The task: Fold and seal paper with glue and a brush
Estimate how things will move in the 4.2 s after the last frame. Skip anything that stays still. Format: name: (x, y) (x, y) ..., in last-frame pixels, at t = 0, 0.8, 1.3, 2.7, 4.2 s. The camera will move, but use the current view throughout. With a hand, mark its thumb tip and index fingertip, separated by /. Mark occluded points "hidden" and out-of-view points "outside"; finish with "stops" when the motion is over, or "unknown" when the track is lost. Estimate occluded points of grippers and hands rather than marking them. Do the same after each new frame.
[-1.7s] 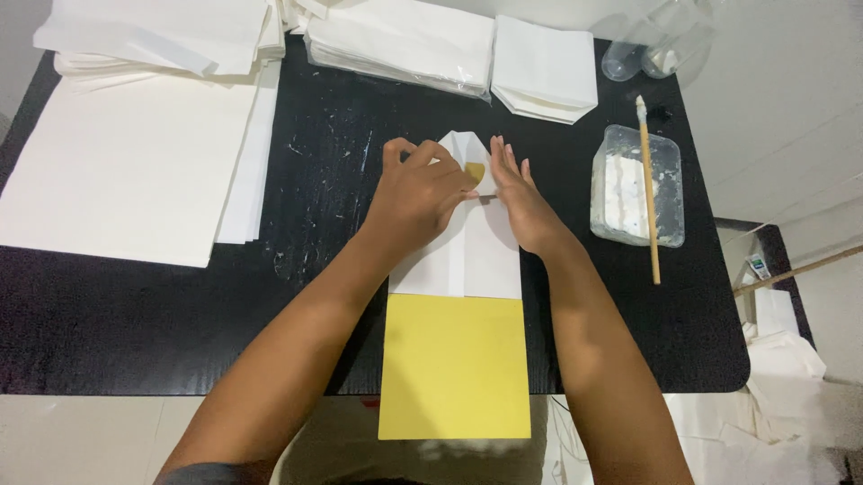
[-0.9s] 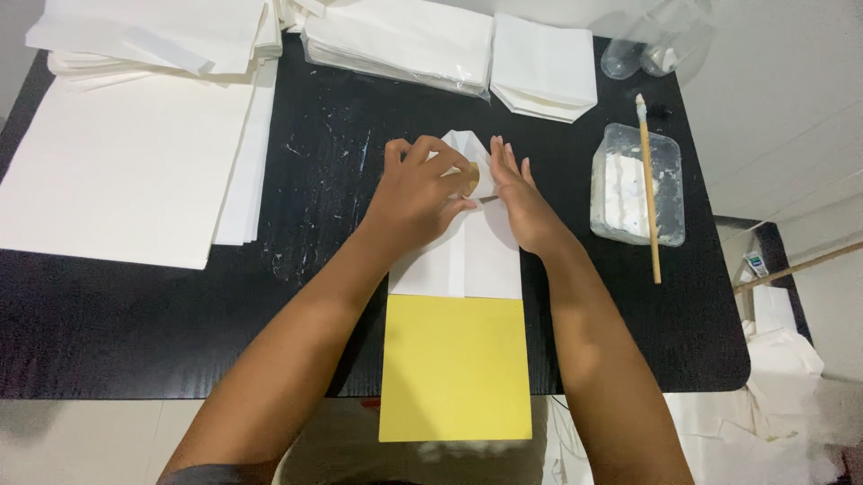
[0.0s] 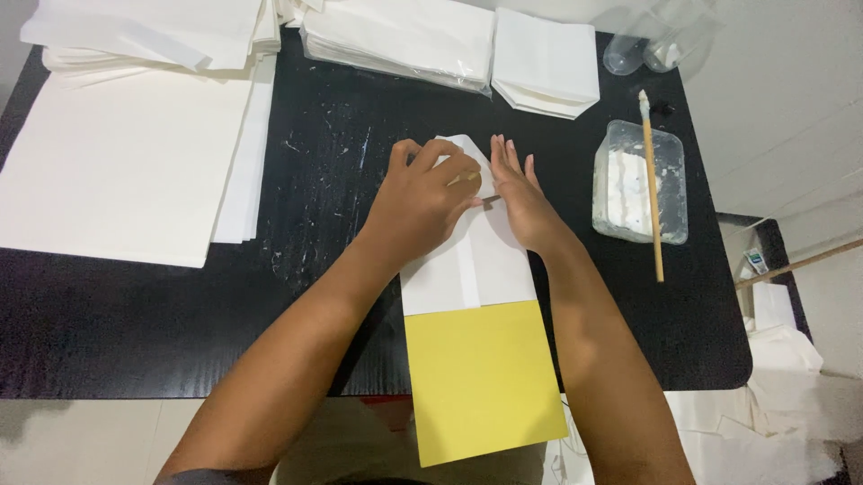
white paper bag with yellow card insert: (471, 296) (466, 296) (452, 289) stops
left hand: (477, 197)/(475, 192) (420, 209)/(428, 182) (449, 222)/(466, 184) (448, 231)/(442, 165) (456, 234)/(454, 210)
right hand: (503, 195)/(494, 140) (496, 168)/(489, 143) (479, 176)/(481, 142) (480, 175)/(482, 142) (468, 183)/(472, 146)

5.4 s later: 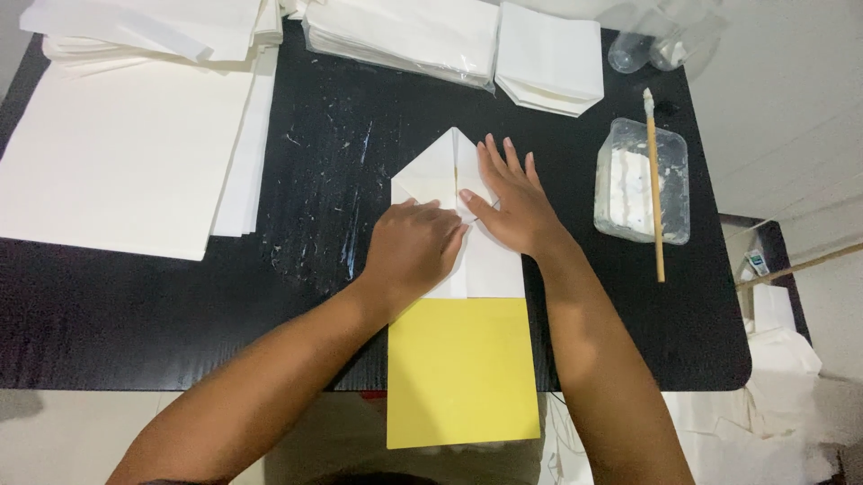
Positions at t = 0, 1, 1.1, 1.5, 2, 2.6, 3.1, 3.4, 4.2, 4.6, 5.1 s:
left hand: (458, 229)/(455, 228) (456, 234)/(458, 225) (453, 233)/(457, 225) (465, 252)/(471, 218) (455, 228)/(456, 225) (465, 235)/(468, 139) (466, 236)/(471, 140) (467, 235)/(472, 141) (455, 228)/(467, 169) (446, 233)/(449, 206) (489, 207)/(484, 138)
right hand: (460, 188)/(480, 146) (458, 192)/(479, 147) (457, 193)/(477, 150) (476, 180)/(476, 151) (462, 203)/(477, 152) (489, 177)/(513, 137) (489, 176)/(523, 132) (476, 188)/(513, 134) (454, 222)/(475, 154) stops

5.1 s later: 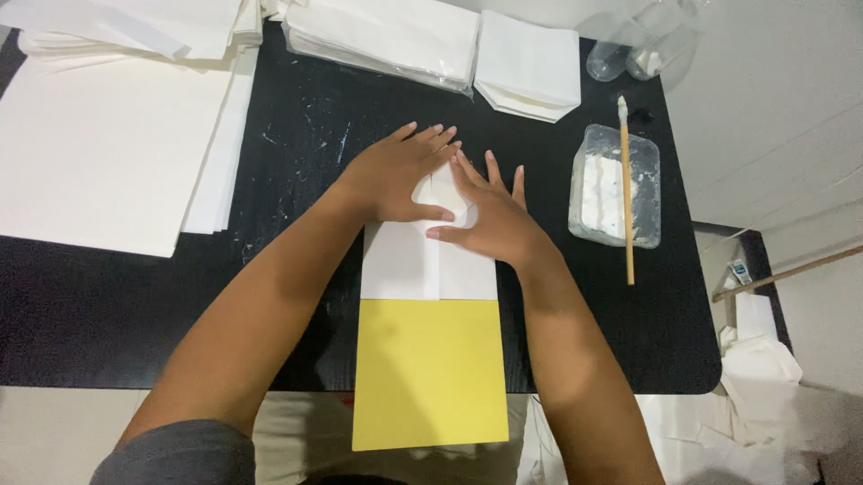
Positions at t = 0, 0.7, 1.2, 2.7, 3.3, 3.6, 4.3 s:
white paper bag with yellow card insert: (430, 290) (428, 291) (432, 293) (430, 296) (418, 308) (418, 309) (412, 314)
left hand: (462, 217)/(459, 148) (431, 245)/(443, 196) (407, 228)/(427, 199) (411, 226)/(421, 213) (421, 222)/(427, 213) (421, 218)/(426, 211) (422, 209)/(424, 213)
right hand: (426, 234)/(454, 161) (424, 243)/(457, 162) (436, 229)/(440, 175) (432, 225)/(424, 227) (438, 209)/(430, 209) (446, 193)/(437, 196) (461, 188)/(480, 190)

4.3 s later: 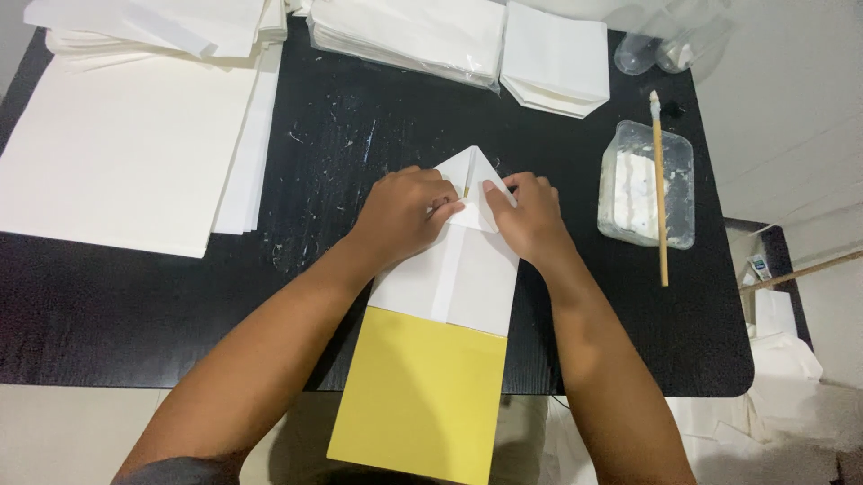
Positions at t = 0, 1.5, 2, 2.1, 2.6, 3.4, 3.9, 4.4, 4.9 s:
white paper bag with yellow card insert: (440, 311) (439, 313) (438, 311) (438, 309) (469, 288) (463, 325) (462, 330) stops
left hand: (452, 206)/(453, 210) (458, 214)/(456, 200) (459, 202)/(435, 150) (454, 199)/(434, 163) (453, 196)/(443, 170) (451, 200)/(444, 196) (440, 197)/(439, 196) (445, 203)/(451, 197) (443, 197)/(450, 195)
right hand: (489, 184)/(506, 187) (472, 184)/(500, 157) (466, 199)/(493, 152) (463, 206)/(493, 147) (484, 195)/(516, 129) (439, 241)/(451, 206) (429, 250)/(444, 209) (429, 245)/(443, 223) (427, 250)/(444, 226)

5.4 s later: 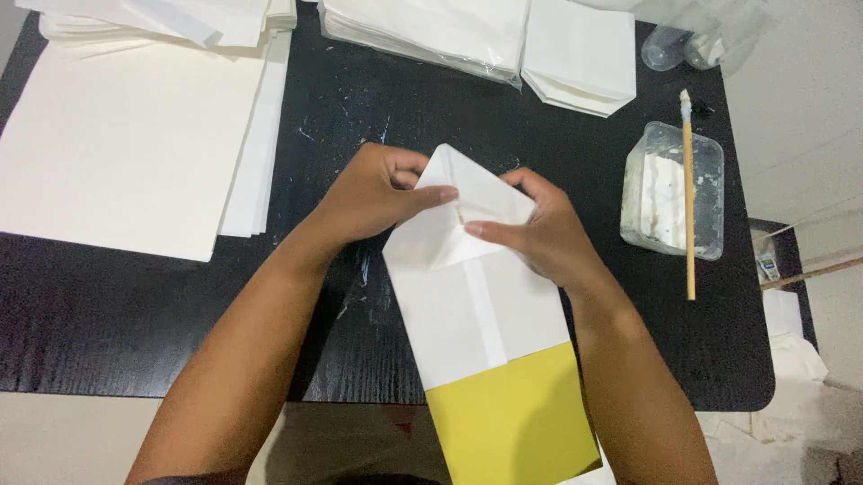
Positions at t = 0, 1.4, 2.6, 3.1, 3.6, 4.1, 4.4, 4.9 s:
white paper bag with yellow card insert: (488, 330) (480, 347) (488, 335) stops
left hand: (449, 200)/(454, 183) (462, 203)/(475, 194) (482, 214)/(501, 187) (470, 203)/(474, 173) (468, 218)/(469, 175) (465, 182)/(471, 178) (467, 211)/(472, 188) (452, 202)/(462, 200)
right hand: (470, 229)/(486, 199) (446, 243)/(460, 218) (475, 215)/(491, 197) (475, 206)/(489, 192) (484, 201)/(501, 198) (477, 207)/(500, 198) (480, 204)/(500, 197) (466, 222)/(487, 209)

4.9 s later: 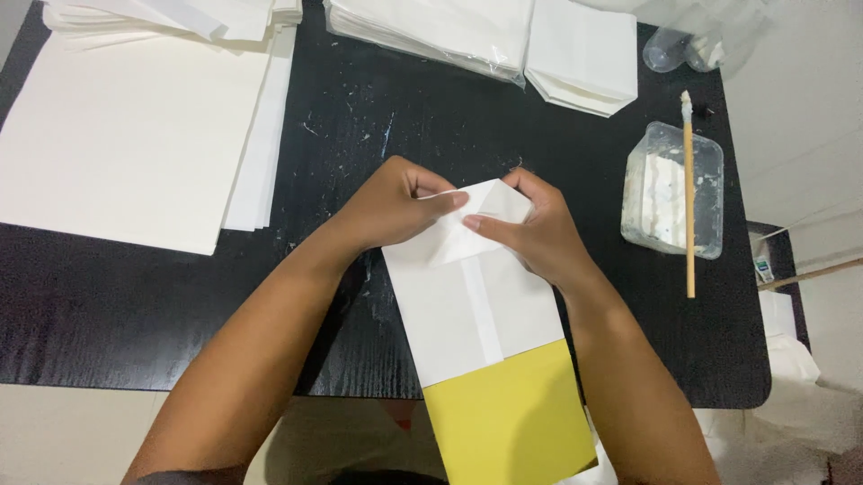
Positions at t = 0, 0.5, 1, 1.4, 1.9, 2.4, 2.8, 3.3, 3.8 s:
white paper bag with yellow card insert: (485, 337) (481, 346) (482, 326) (481, 326) (483, 320) (480, 310) (493, 298) (483, 303) (495, 300)
wooden-handled glue brush: (689, 194) (689, 194) (689, 194) (689, 194) (689, 194) (689, 194) (689, 194) (719, 177) (813, 148)
left hand: (454, 201)/(463, 200) (469, 218)/(474, 216) (468, 191)/(466, 187) (458, 173)/(464, 181) (475, 200)/(468, 164) (474, 230)/(477, 215) (487, 303)/(467, 193) (492, 231)/(504, 154) (497, 217)/(502, 176)
right hand: (468, 221)/(489, 209) (450, 240)/(472, 227) (487, 196)/(511, 192) (487, 196)/(511, 192) (497, 188)/(517, 184) (555, 164)/(569, 139) (744, 183)/(726, 149) (712, 175)/(702, 163) (777, 145)/(770, 148)

